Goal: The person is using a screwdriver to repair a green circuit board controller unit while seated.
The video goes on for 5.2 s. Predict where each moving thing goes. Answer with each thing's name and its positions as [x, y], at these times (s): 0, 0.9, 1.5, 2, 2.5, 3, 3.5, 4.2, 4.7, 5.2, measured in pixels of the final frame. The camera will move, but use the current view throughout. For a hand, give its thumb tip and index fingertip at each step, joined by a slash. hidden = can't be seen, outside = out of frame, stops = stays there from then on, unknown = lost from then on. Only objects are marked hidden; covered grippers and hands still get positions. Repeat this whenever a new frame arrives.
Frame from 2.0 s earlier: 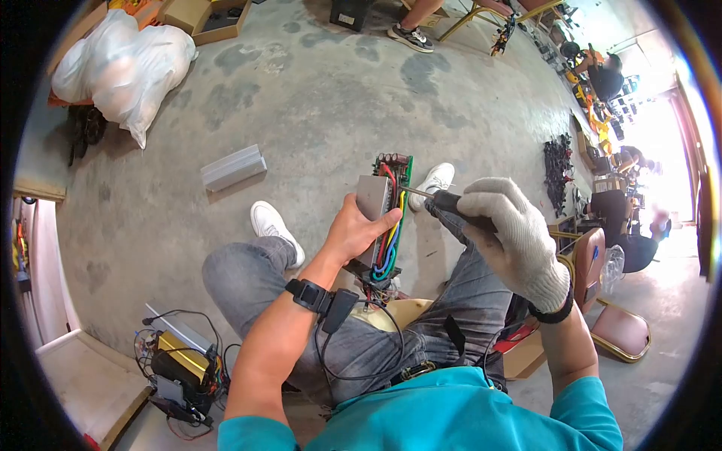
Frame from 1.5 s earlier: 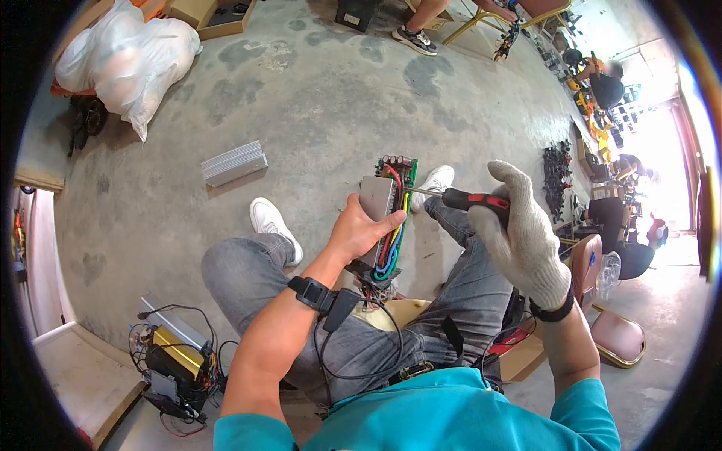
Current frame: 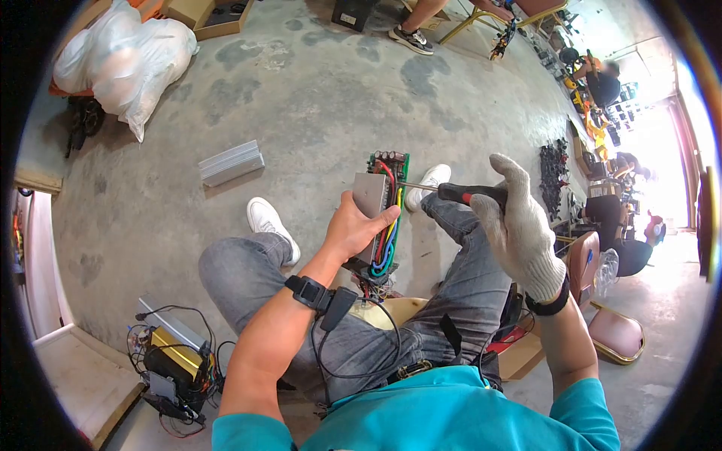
right hand: [479, 212]/[493, 167] [472, 210]/[488, 162] [477, 210]/[488, 163] [469, 209]/[486, 160] [473, 206]/[488, 164] [470, 207]/[485, 162] [470, 208]/[487, 161] [470, 206]/[485, 152] [464, 206]/[480, 157] [464, 203]/[480, 154]

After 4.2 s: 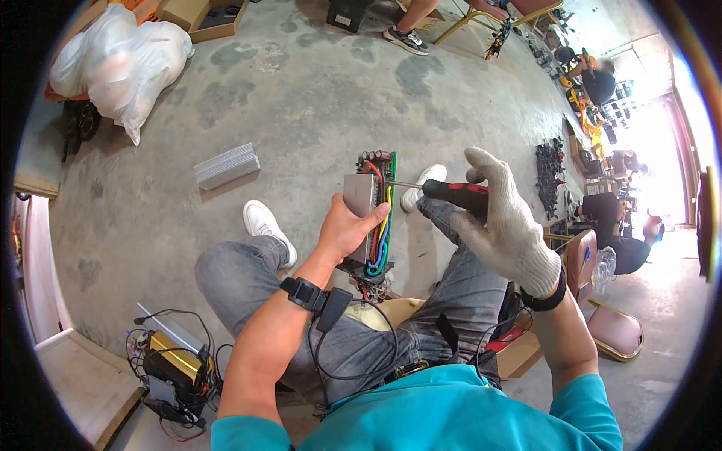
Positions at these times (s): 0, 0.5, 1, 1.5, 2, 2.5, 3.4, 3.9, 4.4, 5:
green circuit board controller with wires: [373, 216] [372, 217] [371, 216] [373, 218] [372, 216] [373, 215] [367, 215] [341, 216] [332, 202] [325, 191]
black and red screwdriver: [440, 191] [440, 192] [437, 188] [440, 189] [440, 187] [442, 185] [440, 177] [429, 190] [380, 193] [362, 206]
left hand: [385, 206]/[352, 201] [385, 206]/[353, 202] [385, 207]/[353, 201] [386, 207]/[354, 203] [386, 208]/[353, 203] [386, 204]/[357, 201] [381, 206]/[354, 204] [321, 184]/[330, 191] [308, 177]/[330, 186] [284, 171]/[321, 176]
right hand: [464, 205]/[478, 151] [457, 206]/[473, 156] [457, 203]/[473, 153] [459, 201]/[475, 155] [460, 202]/[476, 155] [457, 200]/[476, 153] [465, 194]/[468, 167] [432, 175]/[432, 175] [384, 185]/[386, 189] [366, 202]/[370, 202]

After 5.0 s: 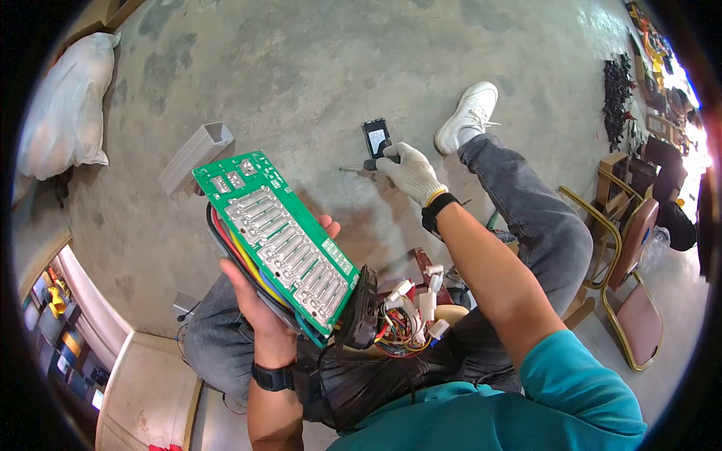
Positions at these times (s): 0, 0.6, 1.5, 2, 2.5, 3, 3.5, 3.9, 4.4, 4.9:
green circuit board controller with wires: [282, 246] [282, 251] [284, 265] [288, 279] [285, 277] stops
black and red screwdriver: [373, 165] [377, 165] [436, 277] [440, 300] [444, 302] [441, 297] [443, 295] [440, 301] [439, 301] [441, 292]
left hand: [205, 262]/[278, 201] [207, 270]/[282, 211] [216, 273]/[288, 218] [213, 287]/[295, 229] [213, 283]/[294, 229] [214, 287]/[296, 227] [215, 282]/[301, 228] stops
right hand: [378, 162]/[385, 154] [384, 165]/[391, 158] [481, 297]/[477, 255] [483, 316]/[479, 280] [485, 322]/[484, 285] [490, 312]/[481, 279] [490, 312]/[483, 278] [484, 323]/[482, 285] [484, 321]/[478, 286] [490, 311]/[482, 277]

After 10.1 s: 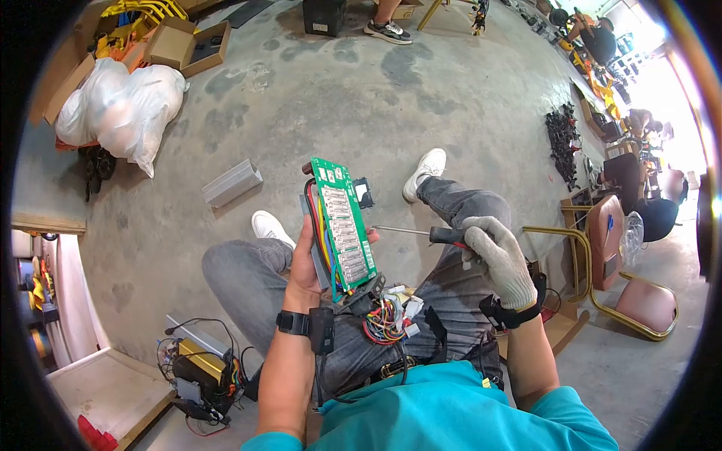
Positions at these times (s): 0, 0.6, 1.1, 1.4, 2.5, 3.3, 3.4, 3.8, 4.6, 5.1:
black and red screwdriver: [437, 235] [440, 228] [451, 233] [447, 234] [451, 233] stops
right hand: [470, 231]/[462, 229] [478, 221]/[468, 222] [491, 223]/[477, 228] [488, 223]/[474, 228] [489, 222]/[479, 227] [485, 216]/[477, 219] [485, 216]/[476, 220] [486, 220]/[476, 223] stops

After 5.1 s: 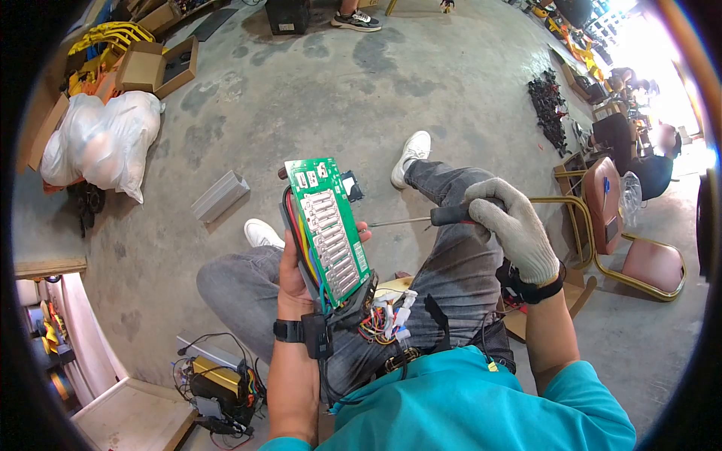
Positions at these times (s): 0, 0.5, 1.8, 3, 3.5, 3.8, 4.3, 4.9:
black and red screwdriver: [435, 216] [429, 223] [404, 228] [388, 233] [424, 190] [394, 199] [368, 208] [355, 206]
left hand: [278, 231]/[338, 206] [282, 230]/[337, 206] [297, 225]/[337, 211] [301, 221]/[336, 215] [302, 221]/[336, 215] [303, 223]/[334, 218] [321, 225]/[322, 222] [326, 228]/[317, 223]
right hand: [473, 206]/[466, 202] [461, 220]/[459, 205] [425, 239]/[418, 215] [399, 249]/[392, 225] [461, 208]/[457, 171] [436, 218]/[433, 170] [403, 224]/[392, 182] [393, 221]/[380, 182]

